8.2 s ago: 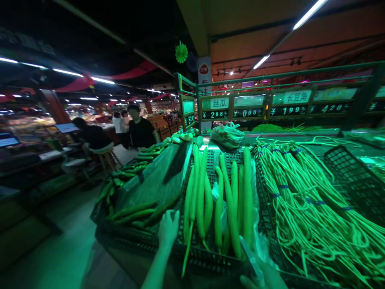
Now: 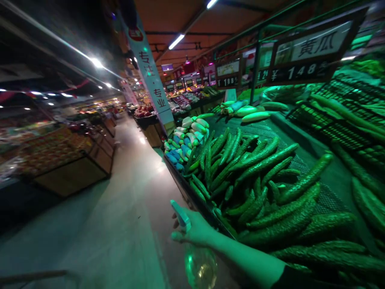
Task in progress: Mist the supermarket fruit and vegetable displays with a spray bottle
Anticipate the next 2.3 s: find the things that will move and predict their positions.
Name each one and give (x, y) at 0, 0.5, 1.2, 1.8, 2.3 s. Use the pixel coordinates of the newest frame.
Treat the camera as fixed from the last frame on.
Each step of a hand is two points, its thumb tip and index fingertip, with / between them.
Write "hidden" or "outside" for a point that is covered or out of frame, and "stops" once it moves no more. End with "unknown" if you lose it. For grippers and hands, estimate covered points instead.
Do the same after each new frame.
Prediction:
translucent spray bottle: (197, 257) (206, 229) outside (212, 250) (174, 193)
right hand: (170, 243)/(172, 219) (187, 211)/(189, 192) (258, 251)/(283, 245) (219, 218)/(248, 220) (178, 174)/(187, 169)

